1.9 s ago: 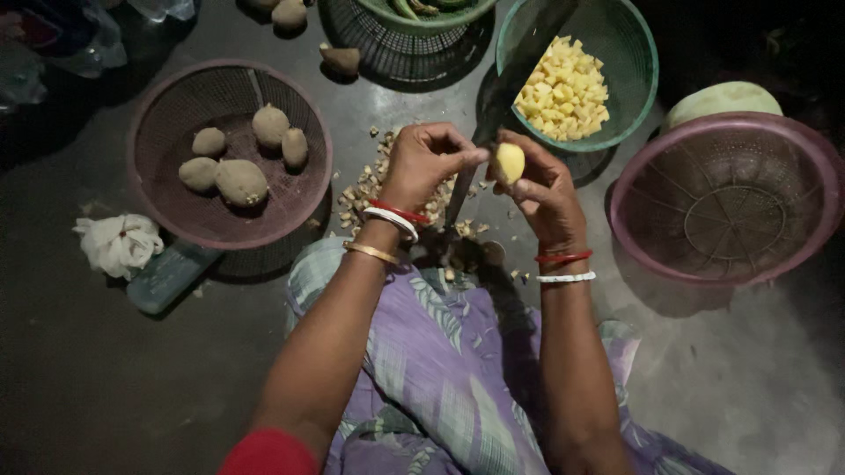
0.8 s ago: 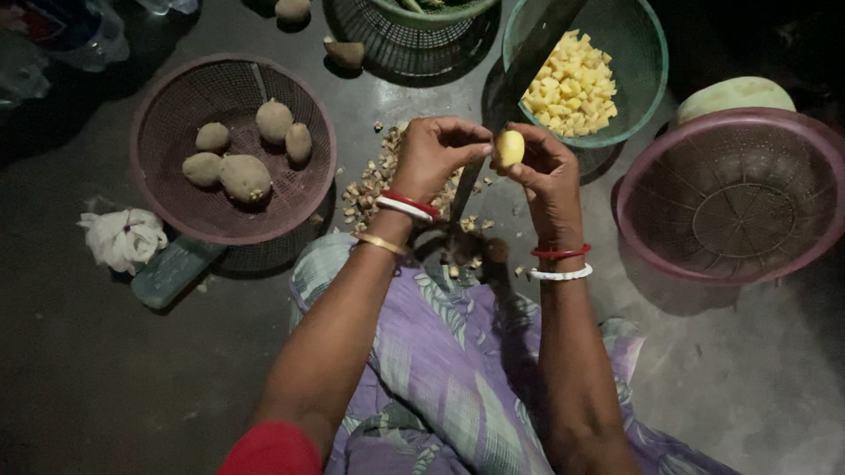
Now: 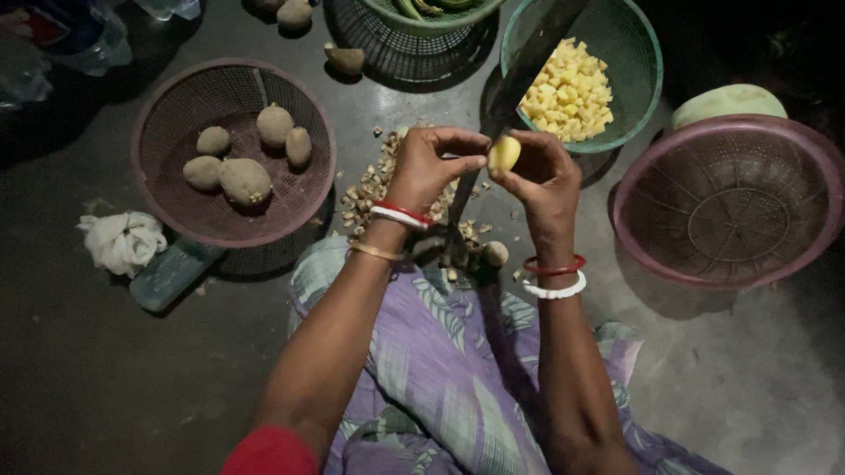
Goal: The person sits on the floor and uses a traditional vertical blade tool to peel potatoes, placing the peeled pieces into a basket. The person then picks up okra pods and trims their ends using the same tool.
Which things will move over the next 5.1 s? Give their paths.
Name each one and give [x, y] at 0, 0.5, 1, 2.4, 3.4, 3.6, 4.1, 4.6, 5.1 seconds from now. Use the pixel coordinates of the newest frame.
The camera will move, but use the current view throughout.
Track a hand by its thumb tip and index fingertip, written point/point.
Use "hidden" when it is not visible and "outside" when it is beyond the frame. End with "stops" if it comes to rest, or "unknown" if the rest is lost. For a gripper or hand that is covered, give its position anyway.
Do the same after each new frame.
small peeled yellow potato: [503, 154] [508, 143] [525, 144] [510, 163] [508, 151] stops
right hand: [496, 170]/[513, 135] [490, 153]/[521, 132] [524, 162]/[527, 128] [531, 176]/[513, 141] [503, 167]/[521, 142] [498, 167]/[520, 143] [495, 156]/[522, 141] [515, 154]/[522, 126] [523, 164]/[520, 132]

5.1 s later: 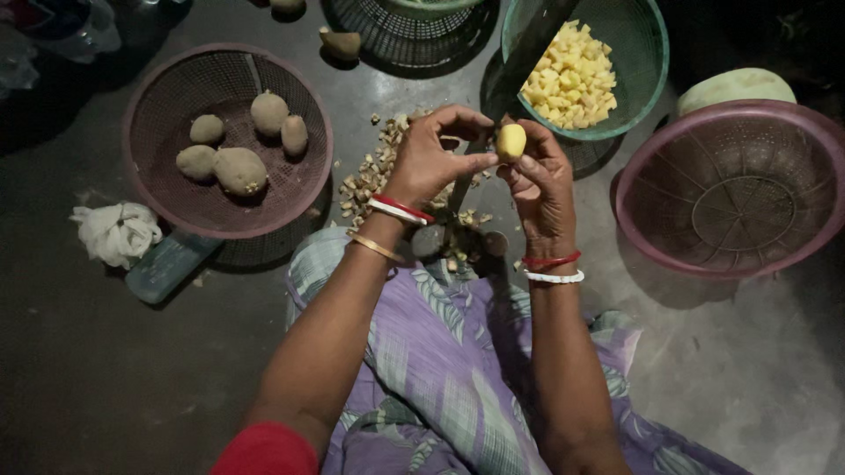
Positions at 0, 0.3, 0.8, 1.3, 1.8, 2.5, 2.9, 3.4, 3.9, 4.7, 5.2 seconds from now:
small peeled yellow potato: [510, 141] [508, 144] [508, 150] [510, 151] [512, 142] [503, 140] [499, 141] [497, 142] [500, 140] [502, 126] [497, 137]
left hand: [492, 163]/[487, 130] [490, 151]/[490, 129] [487, 148]/[488, 129] [486, 149]/[486, 132] [489, 143]/[488, 133] [496, 157]/[500, 127] [488, 160]/[498, 127] [480, 150]/[481, 124] [488, 151]/[493, 123] [492, 137]/[493, 114] [489, 151]/[494, 120]
right hand: [526, 157]/[522, 124] [512, 154]/[517, 125] [506, 157]/[518, 133] [501, 159]/[523, 142] [530, 151]/[514, 126] [514, 155]/[513, 132] [508, 155]/[506, 135] [503, 155]/[515, 132] [511, 151]/[520, 120] [509, 137]/[512, 115] [518, 145]/[518, 131]

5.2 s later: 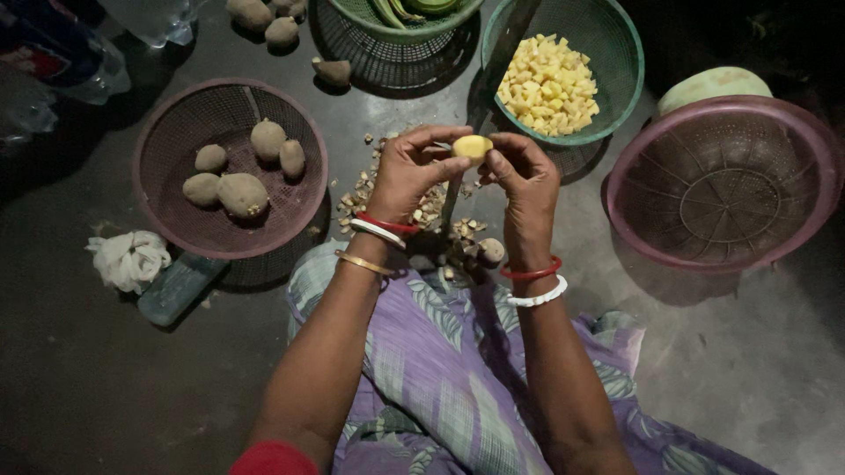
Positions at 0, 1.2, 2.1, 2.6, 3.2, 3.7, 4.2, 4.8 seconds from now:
small peeled yellow potato: [471, 148] [473, 148] [480, 149] [471, 148] [483, 156] [486, 154] [479, 154] [484, 198]
left hand: [464, 161]/[467, 132] [464, 153]/[468, 130] [463, 156]/[468, 136] [459, 150]/[460, 138] [467, 160]/[468, 145] [467, 154]/[470, 138] [458, 156]/[459, 142] [482, 195]/[478, 186]
right hand: [492, 153]/[492, 140] [484, 157]/[487, 136] [483, 158]/[486, 135] [477, 151]/[478, 133] [484, 159]/[486, 140] [483, 158]/[486, 137] [476, 156]/[477, 139] [513, 174]/[485, 175]

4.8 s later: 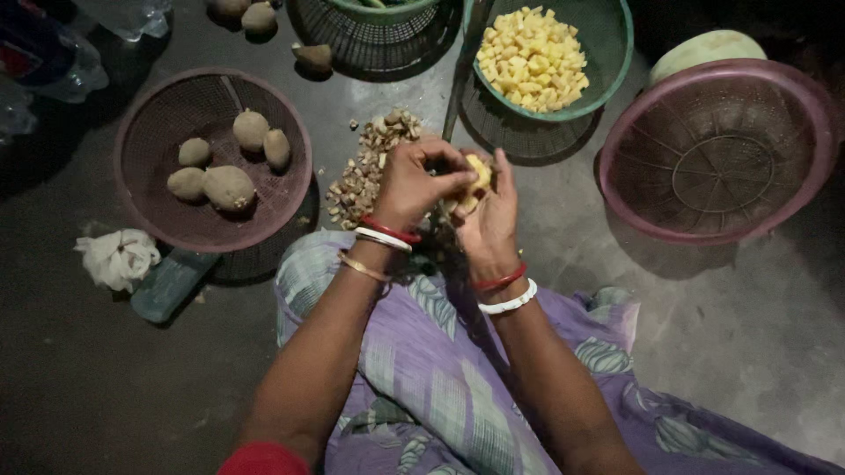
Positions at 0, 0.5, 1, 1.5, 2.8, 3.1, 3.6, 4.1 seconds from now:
small peeled yellow potato: [474, 179] [654, 96] hidden hidden hidden hidden hidden hidden
small brown-skinned potato: [487, 236] [487, 236] [487, 236] [487, 236] [487, 236] [487, 236] [527, 204] [501, 209]
left hand: [471, 176]/[466, 167] [398, 110]/[406, 120] [407, 131]/[410, 131] [394, 180]/[393, 177] [410, 194]/[411, 189] [400, 180]/[400, 175] [390, 166]/[403, 147] [385, 174]/[382, 168]
right hand: [503, 153]/[474, 156] [680, 72]/[674, 66] [505, 180]/[499, 164] [499, 208]/[493, 193] [484, 201]/[477, 180] [502, 212]/[495, 196] [532, 213]/[525, 200] [519, 215]/[508, 202]

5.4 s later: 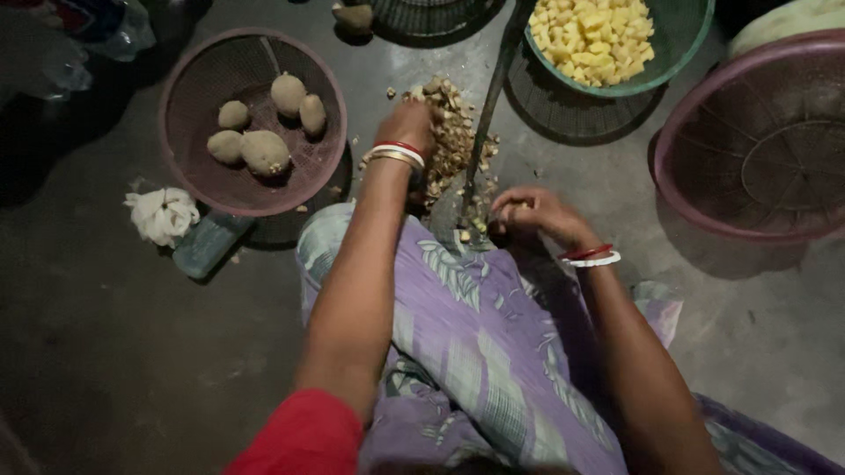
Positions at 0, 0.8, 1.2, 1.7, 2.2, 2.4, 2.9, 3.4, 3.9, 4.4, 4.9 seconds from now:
small brown-skinned potato: [508, 214] [541, 176] [546, 172] [546, 172] [546, 172] [550, 169] [528, 102] [518, 91] stops
left hand: [423, 133]/[439, 118] [468, 129]/[438, 125] [471, 116]/[467, 107] [480, 119]/[473, 110] [477, 119]/[474, 110] [476, 105]/[472, 101] [499, 113]/[499, 92] [503, 92]/[504, 77] [498, 90]/[502, 75] [499, 84]/[501, 70] [503, 95]/[499, 83]
right hand: [506, 216]/[494, 213] [531, 175]/[534, 156] [563, 139]/[581, 123] [617, 68]/[610, 63] [553, 157]/[580, 132] [536, 176]/[555, 148] [527, 124]/[536, 78] [519, 107]/[524, 66] [514, 99]/[524, 59] [512, 96]/[524, 58] [527, 109]/[531, 59]

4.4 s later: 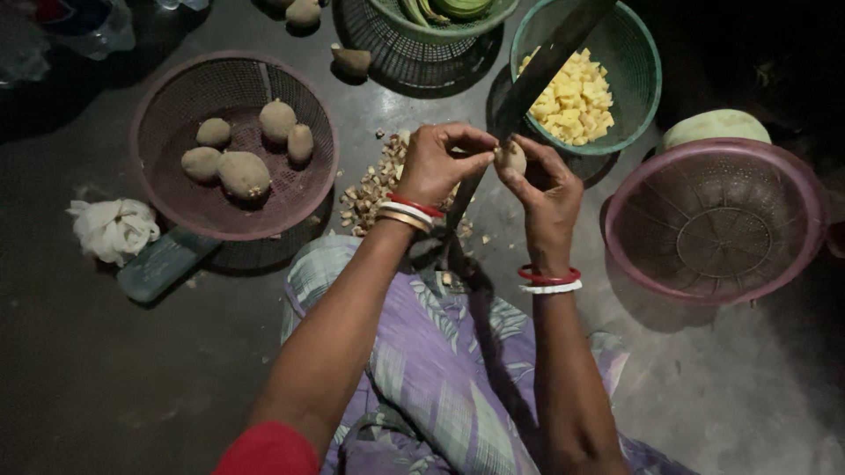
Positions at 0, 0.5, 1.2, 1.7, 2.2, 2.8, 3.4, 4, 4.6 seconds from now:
right hand: [505, 170]/[518, 139] [522, 186]/[524, 141] [514, 184]/[517, 144] [508, 174]/[521, 142] [497, 161]/[523, 149] [527, 184]/[520, 144] [514, 170]/[521, 134] [499, 157]/[523, 142] [499, 154]/[516, 145]

